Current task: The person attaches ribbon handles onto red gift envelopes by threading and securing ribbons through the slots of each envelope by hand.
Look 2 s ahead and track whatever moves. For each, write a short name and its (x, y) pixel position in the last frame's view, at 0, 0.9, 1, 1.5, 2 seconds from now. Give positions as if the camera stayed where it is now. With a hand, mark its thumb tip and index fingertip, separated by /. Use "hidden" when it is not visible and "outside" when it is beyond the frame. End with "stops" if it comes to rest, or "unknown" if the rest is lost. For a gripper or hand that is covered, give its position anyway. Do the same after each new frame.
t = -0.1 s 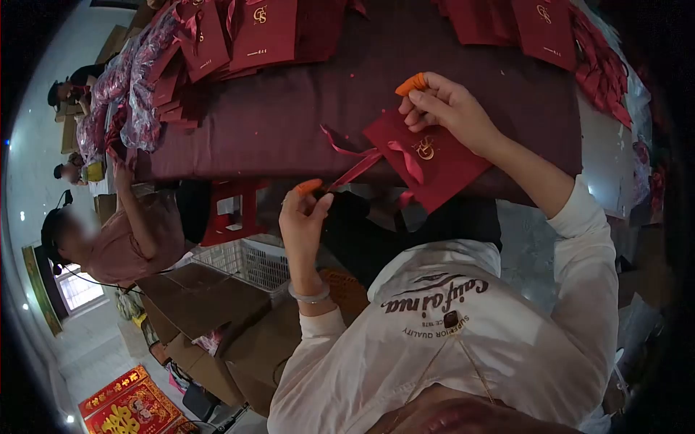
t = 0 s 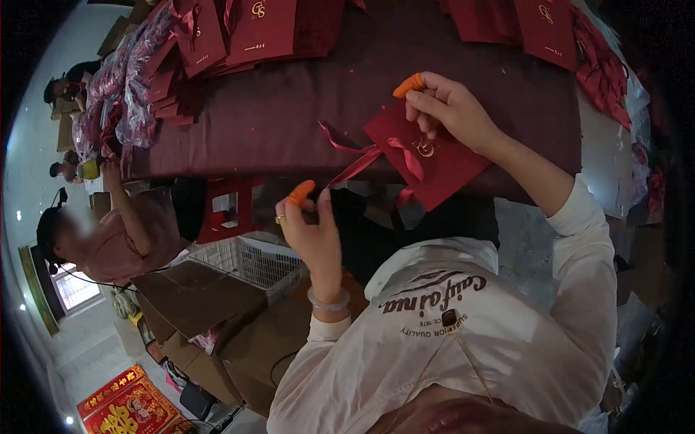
left hand: (325, 191)/(314, 191) (403, 200)/(387, 191) (399, 208)/(386, 196) (409, 220)/(400, 214) (406, 203)/(398, 197)
right hand: (413, 93)/(401, 96) (410, 109)/(402, 110) (410, 120)/(398, 115) (409, 137)/(394, 131) (410, 104)/(395, 103)

